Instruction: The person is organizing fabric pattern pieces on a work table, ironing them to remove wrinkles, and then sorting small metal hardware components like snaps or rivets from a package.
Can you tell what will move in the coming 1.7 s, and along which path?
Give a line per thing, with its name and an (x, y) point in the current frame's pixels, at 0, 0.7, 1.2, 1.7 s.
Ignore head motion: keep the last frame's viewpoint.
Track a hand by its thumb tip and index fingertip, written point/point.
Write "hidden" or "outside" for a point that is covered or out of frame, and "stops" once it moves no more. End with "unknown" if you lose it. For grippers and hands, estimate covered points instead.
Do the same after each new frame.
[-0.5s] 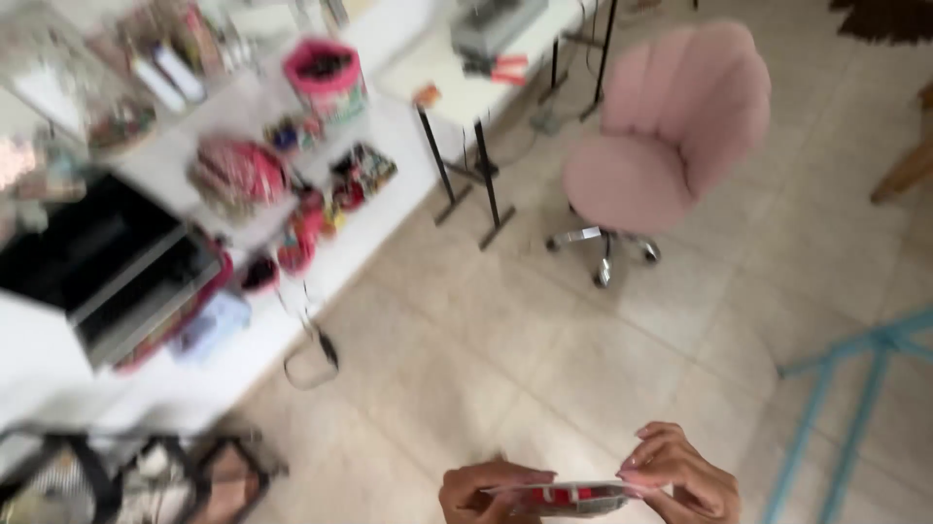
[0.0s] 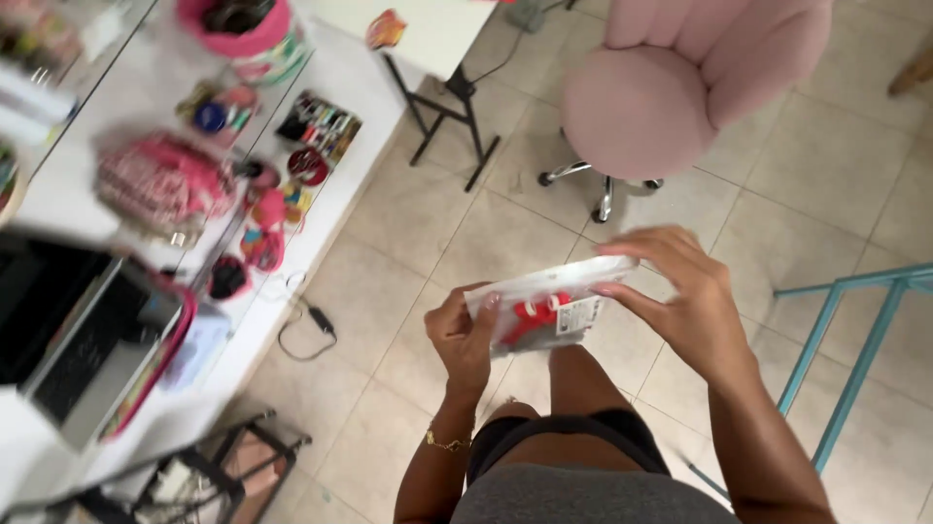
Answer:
clear plastic package with red tool inside: (542, 310) outside outside outside
left hand: (497, 301)/(502, 304) outside (332, 64)/(310, 53) (385, 117)/(398, 119)
right hand: (594, 292)/(602, 251) outside outside outside

